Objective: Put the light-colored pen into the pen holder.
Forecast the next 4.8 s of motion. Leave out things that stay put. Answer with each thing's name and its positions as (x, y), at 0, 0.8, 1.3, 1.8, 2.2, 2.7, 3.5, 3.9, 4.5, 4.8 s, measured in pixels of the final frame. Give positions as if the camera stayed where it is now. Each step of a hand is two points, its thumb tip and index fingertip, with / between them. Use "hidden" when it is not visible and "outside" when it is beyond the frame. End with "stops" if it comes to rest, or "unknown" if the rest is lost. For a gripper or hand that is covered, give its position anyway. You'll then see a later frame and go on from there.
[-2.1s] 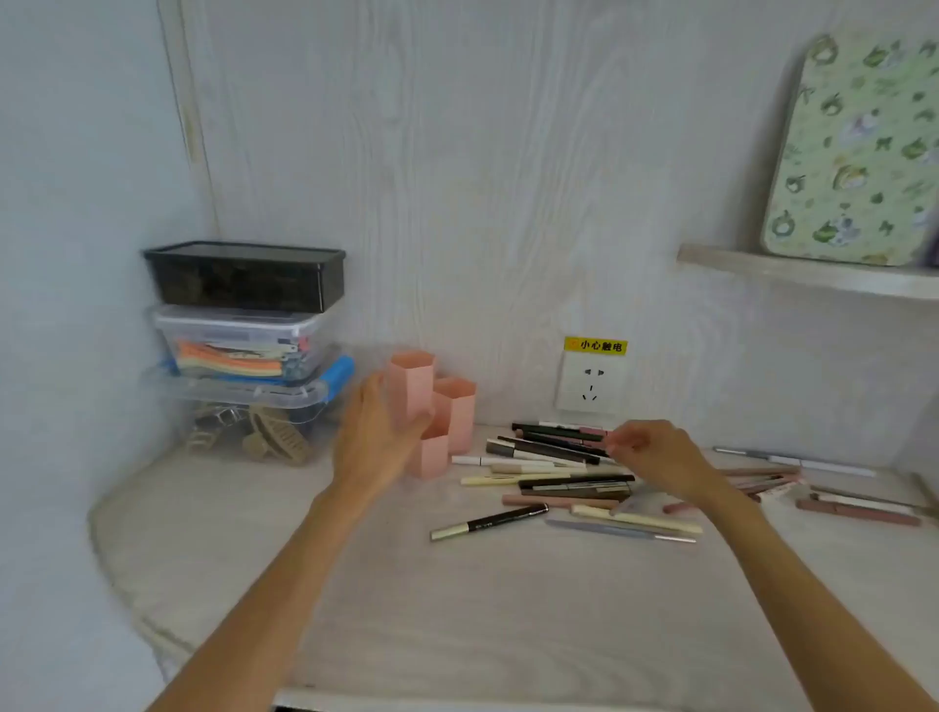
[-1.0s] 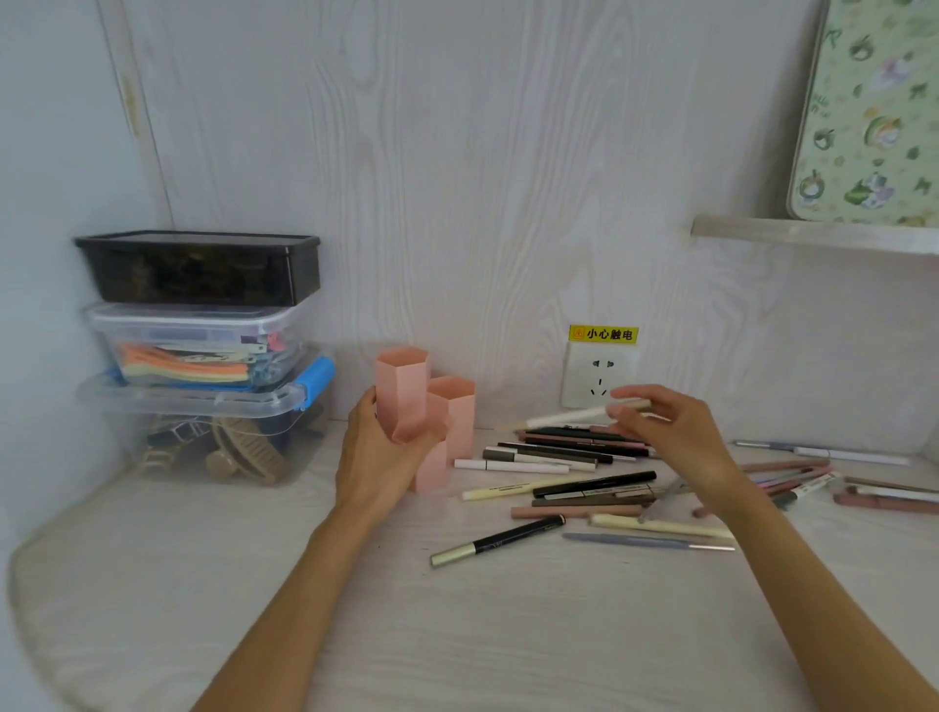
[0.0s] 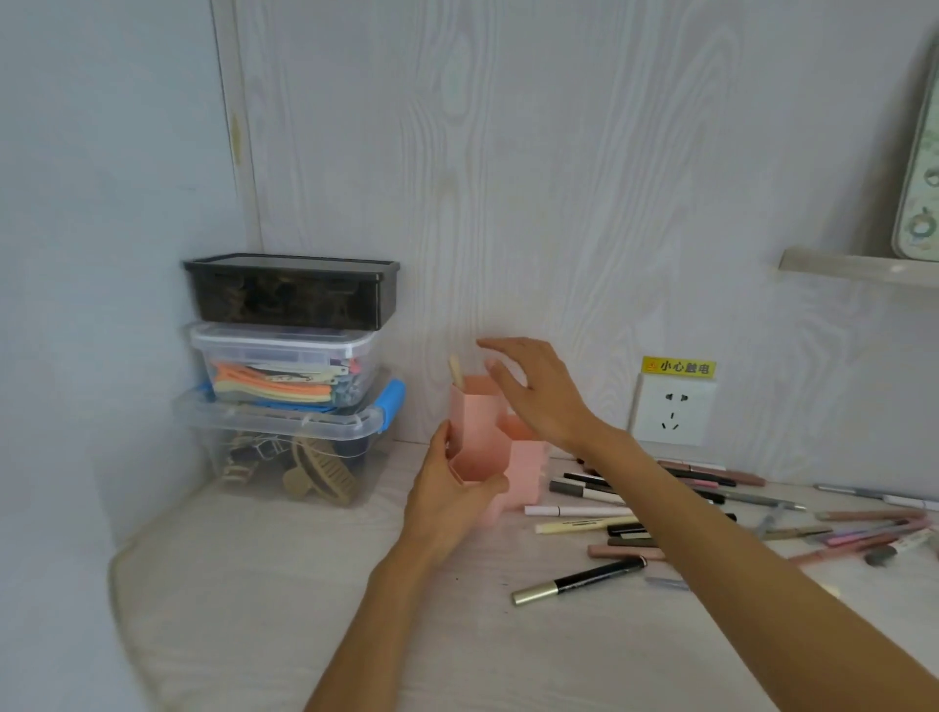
black pen with pale gold cap: (578, 580) (581, 577) (464, 381) (479, 389) (492, 395) (492, 395) (492, 395) hidden hidden hidden
pale yellow pen: (590, 524) (585, 523) (589, 522) (591, 520) (593, 523) (659, 414) (498, 379) (505, 380) (505, 380) hidden
white pen: (580, 511) (580, 511) (580, 511) (580, 511) (580, 511) (580, 511) (580, 511) (580, 511) (578, 504) (542, 383)
left hand: (510, 482)/(457, 415) (550, 597)/(541, 581) (452, 372)/(448, 357) (488, 398)/(484, 377) (458, 442)/(425, 435) (477, 461)/(485, 444) (476, 458)/(472, 451) (532, 504)/(536, 492) (545, 502)/(548, 490) (496, 386)/(490, 362)
right hand: (490, 362)/(478, 348) (593, 518)/(571, 510) (584, 520)/(573, 513) (590, 525)/(573, 508) (581, 528)/(573, 520) (656, 398)/(663, 381) (515, 376)/(508, 376) (630, 492)/(618, 490) (610, 509)/(600, 495) (609, 509)/(599, 492)

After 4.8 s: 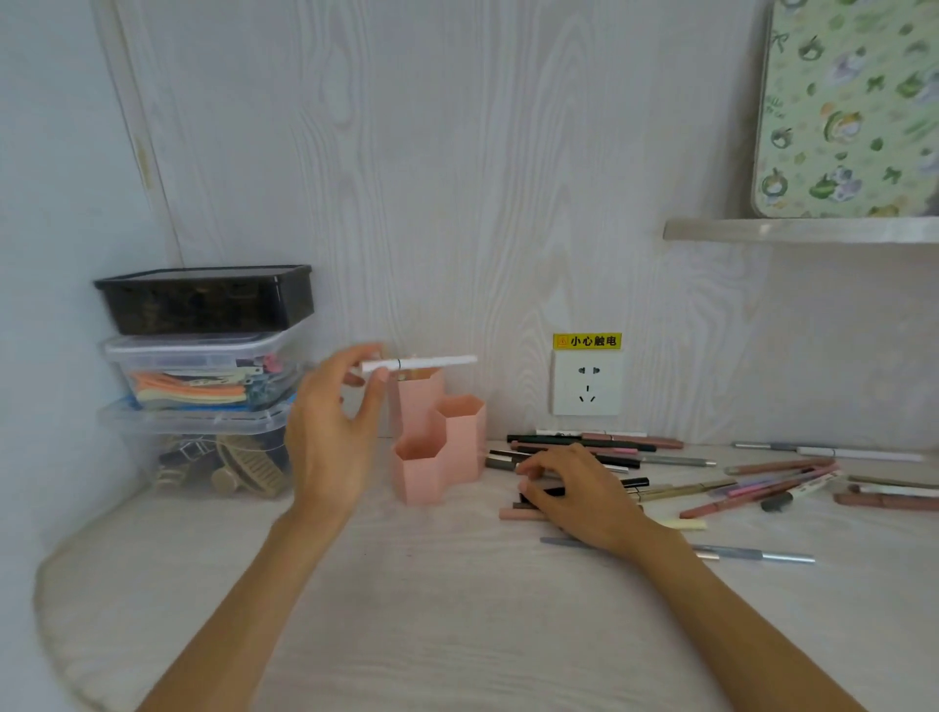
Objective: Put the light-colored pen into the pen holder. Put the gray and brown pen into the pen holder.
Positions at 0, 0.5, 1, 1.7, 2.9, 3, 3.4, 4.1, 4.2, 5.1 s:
white pen: (418, 363) (472, 375) (466, 393) (485, 396) stops
white pen with gray cap: (509, 465) (509, 465) (538, 470) (541, 421) (455, 392) stops
slim gray pen with tapered end: (632, 557) (632, 557) (632, 557) (632, 557) (632, 557) (632, 557) (542, 517) (517, 488) (482, 463) (385, 350)
gray pen with silver tip: (744, 553) (744, 553) (744, 553) (744, 553) (744, 553) (744, 553) (744, 553) (744, 553) (744, 553) (564, 499)
dusty pink pen: (528, 515) (528, 515) (528, 515) (528, 515) (528, 515) (528, 515) (524, 510) (519, 499) stops
black pen: (570, 495) (570, 495) (570, 495) (570, 495) (570, 495) (570, 495) (536, 487) hidden hidden (505, 483)
thick cream pen: (656, 527) (656, 527) (656, 527) (656, 527) (656, 527) (656, 527) (576, 501) hidden hidden hidden
left hand: (380, 370)/(376, 348) (447, 338)/(449, 319) (462, 421)/(466, 363) (426, 473)/(408, 435) (476, 488)/(469, 458) (544, 545)/(545, 494) (495, 514)/(486, 488) (459, 469)/(461, 469) (431, 436)/(435, 435) (401, 400)/(394, 352)
right hand: (518, 480)/(513, 465) (568, 462)/(534, 453) (552, 473)/(531, 458) (544, 421)/(538, 414) (650, 564)/(652, 489) (690, 605)/(708, 509) (581, 511)/(592, 452) (548, 487)/(544, 495) (534, 488)/(532, 494) (537, 506)/(527, 496)

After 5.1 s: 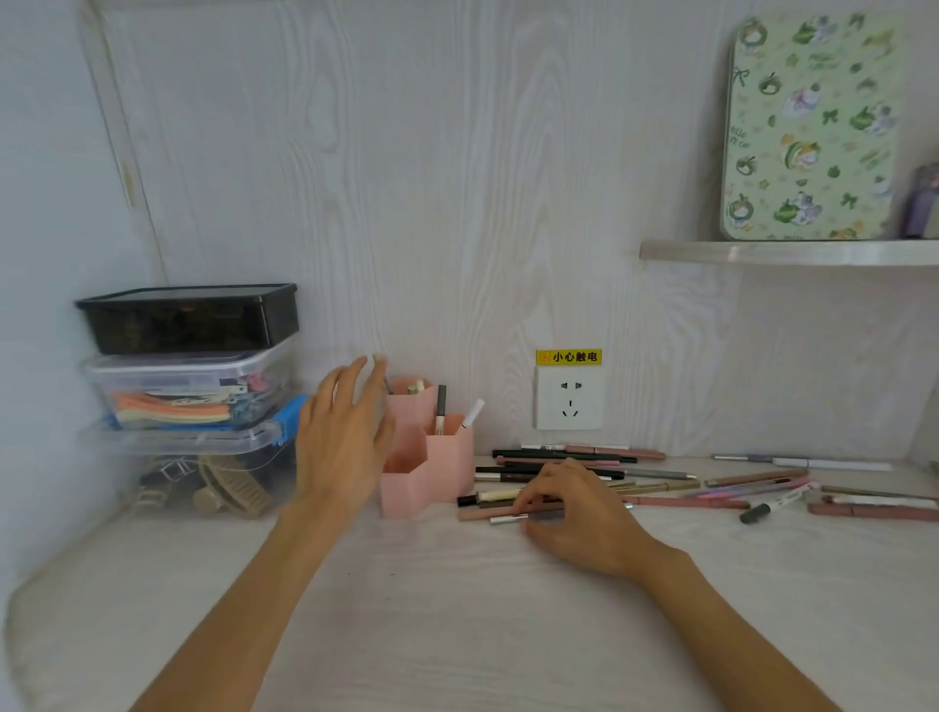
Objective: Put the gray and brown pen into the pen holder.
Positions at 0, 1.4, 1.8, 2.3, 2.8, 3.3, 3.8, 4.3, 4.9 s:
gray pen with silver tip: (546, 514) (372, 377) hidden hidden hidden hidden hidden hidden hidden
dusty pink pen: (496, 512) (496, 512) (496, 512) (504, 516) (357, 432) (377, 349) (407, 368) hidden hidden
gray-brown pen: (516, 529) (516, 529) (516, 529) (518, 509) (439, 521) (462, 509) (468, 509) (480, 498) (518, 444)
black pen: (491, 498) (491, 498) (491, 498) (491, 498) (491, 498) (491, 498) (491, 498) (502, 498) (515, 498)
left hand: (385, 417)/(379, 369) (390, 372)/(386, 356) (498, 517)/(488, 501) (472, 505)/(470, 502) (329, 399)/(328, 383) (373, 314)/(361, 303) (402, 342)/(402, 350) (436, 448)/(435, 436) (479, 502)/(477, 484)
right hand: (520, 521)/(511, 511) (555, 506)/(525, 492) (600, 452)/(578, 448) (564, 507)/(555, 492) (494, 514)/(495, 509) (499, 509)/(500, 503) (499, 510)/(500, 502) (505, 495)/(504, 490) (593, 428)/(591, 417)

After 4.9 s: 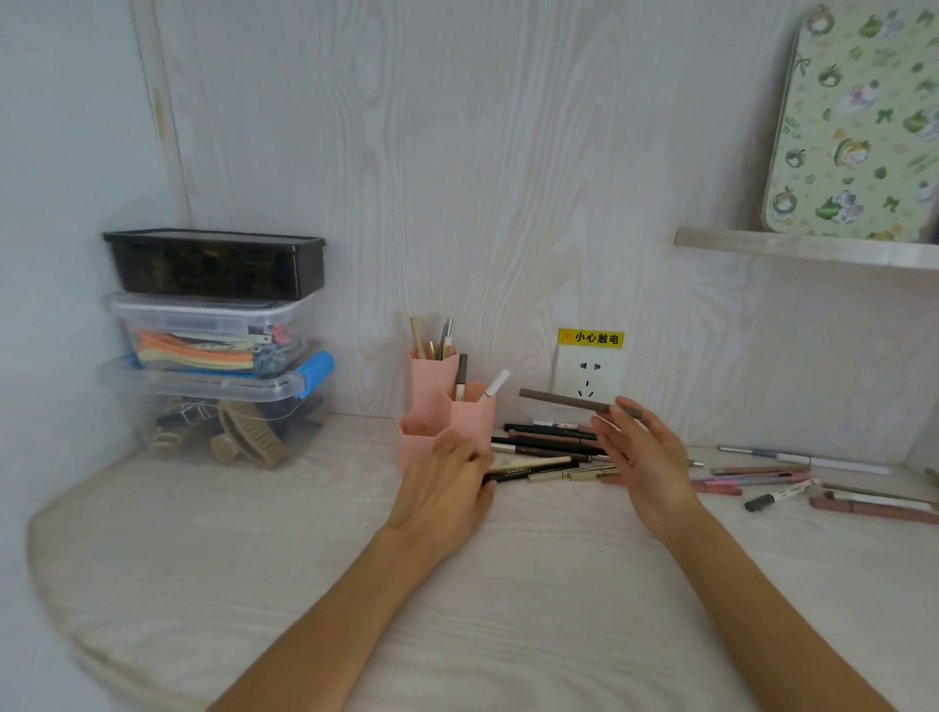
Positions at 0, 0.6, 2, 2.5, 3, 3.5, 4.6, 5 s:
gray-brown pen: (578, 402) (431, 321) hidden hidden hidden hidden hidden hidden
black pen: (528, 470) (484, 481) (395, 354) (463, 376) (453, 382) stops
thick cream pen: (528, 462) (528, 462) (487, 474) (483, 473) (494, 455) (510, 305) (419, 343) (419, 343)
slim metallic gold pen: (565, 474) (565, 474) (565, 474) (565, 474) (565, 474) (565, 474) (552, 477) (523, 477)
slim bronze-gold pen: (637, 469) (637, 469) (637, 469) (637, 469) (637, 469) (637, 469) (620, 470) (593, 472)
left hand: (496, 470)/(493, 453) (448, 492)/(438, 479) (370, 342)/(351, 322) (459, 378)/(454, 350) (429, 433)/(393, 409) (432, 437)/(406, 417) (513, 482)/(519, 472) (490, 474)/(505, 466)
right hand: (614, 407)/(613, 396) (480, 310)/(501, 295) (514, 472)/(503, 466) (507, 469)/(499, 463) (521, 442)/(515, 424) (537, 291)/(564, 267) (587, 476)/(566, 468) (533, 478)/(519, 462)

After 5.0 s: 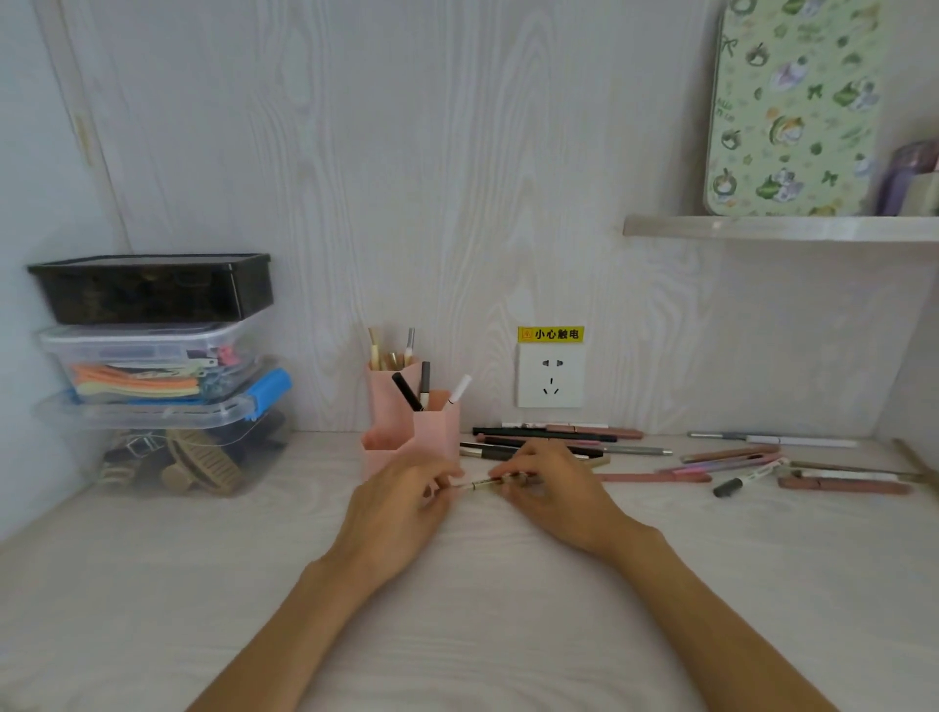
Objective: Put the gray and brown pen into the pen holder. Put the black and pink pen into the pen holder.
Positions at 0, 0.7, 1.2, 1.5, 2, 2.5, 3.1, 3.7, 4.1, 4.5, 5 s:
slim metallic gold pen: (484, 483) (336, 406) (276, 333) (366, 343) hidden hidden hidden hidden hidden hidden hidden
slim bronze-gold pen: (558, 471) (507, 477) (502, 478) (508, 478) (487, 461) (534, 332) (411, 346) stops
dark brown pen with silver cap: (503, 457) (503, 457) (503, 457) (503, 457) (503, 457) (503, 457) (503, 457) (503, 457) (528, 474) (509, 508) (481, 511)
thin silver-gray pen: hidden hidden hidden hidden hidden hidden hidden hidden (548, 463) (525, 463) (526, 435)
left hand: (453, 482)/(468, 472) (278, 383)/(263, 379) (229, 310)/(212, 307) (362, 320)/(356, 310) (354, 409)/(332, 391) (410, 448)/(377, 432) (415, 450)/(369, 420) (413, 464)/(395, 464) (496, 474)/(518, 440) (496, 475)/(503, 468) (502, 523)/(475, 525)
right hand: (499, 482)/(485, 466) (463, 483)/(453, 481) (458, 480)/(448, 478) (471, 474)/(461, 466) (472, 459)/(461, 453) (564, 320)/(575, 313) (403, 329)/(400, 318) (552, 451)/(542, 429) (550, 461)/(533, 461) (545, 474)/(544, 461) (544, 431)/(542, 422)

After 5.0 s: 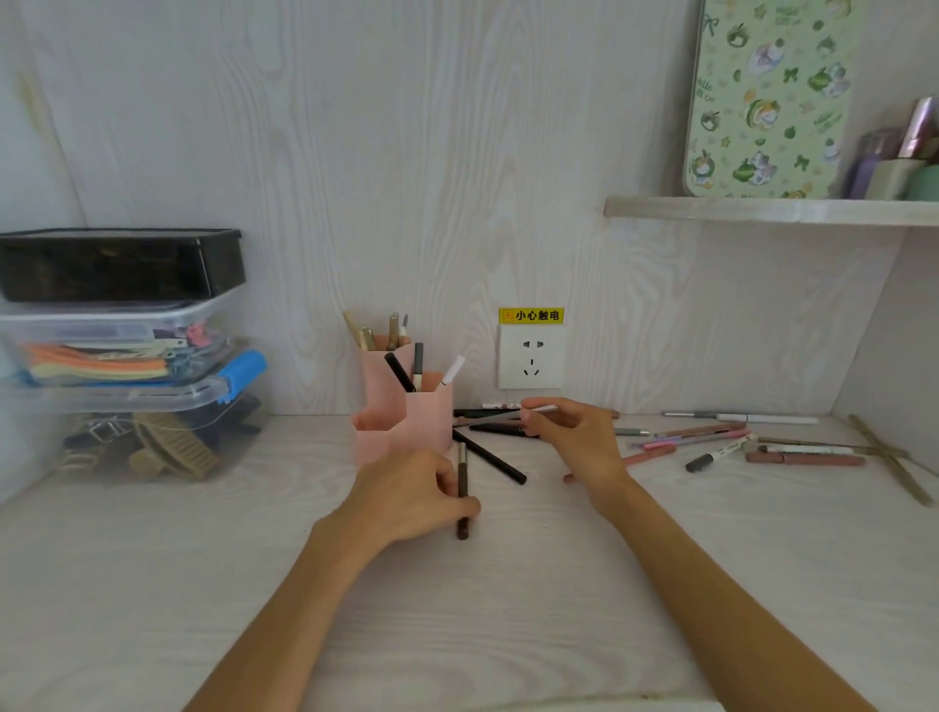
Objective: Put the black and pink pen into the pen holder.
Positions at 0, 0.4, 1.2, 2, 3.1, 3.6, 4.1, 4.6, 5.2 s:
dark brown pen with silver cap: (462, 490) (472, 496) (299, 306) (391, 330) hidden hidden hidden hidden hidden
thin silver-gray pen: (506, 415) (495, 433) (491, 437) (490, 428) (374, 316) (390, 326) hidden hidden hidden
slim black pen: (490, 458) (490, 458) (490, 458) (490, 458) (490, 458) (490, 458) (490, 444) (473, 473) (303, 385)
black pen with white lettering: hidden hidden hidden hidden hidden (508, 433) (511, 442) (488, 463) (479, 454)
left hand: (483, 501)/(456, 504) (470, 472)/(445, 467) (253, 266)/(236, 251) (361, 390)/(347, 346) (375, 426)/(352, 403) (378, 426)/(353, 403) (392, 425)/(356, 402) (427, 472)/(431, 457) (272, 339)/(268, 333)
right hand: (524, 410)/(522, 402) (510, 449)/(491, 434) (500, 442)/(503, 438) (497, 435)/(499, 425) (380, 289)/(373, 280) (442, 308)/(439, 285) (527, 450)/(514, 430) (506, 468)/(482, 445) (511, 455)/(502, 448)

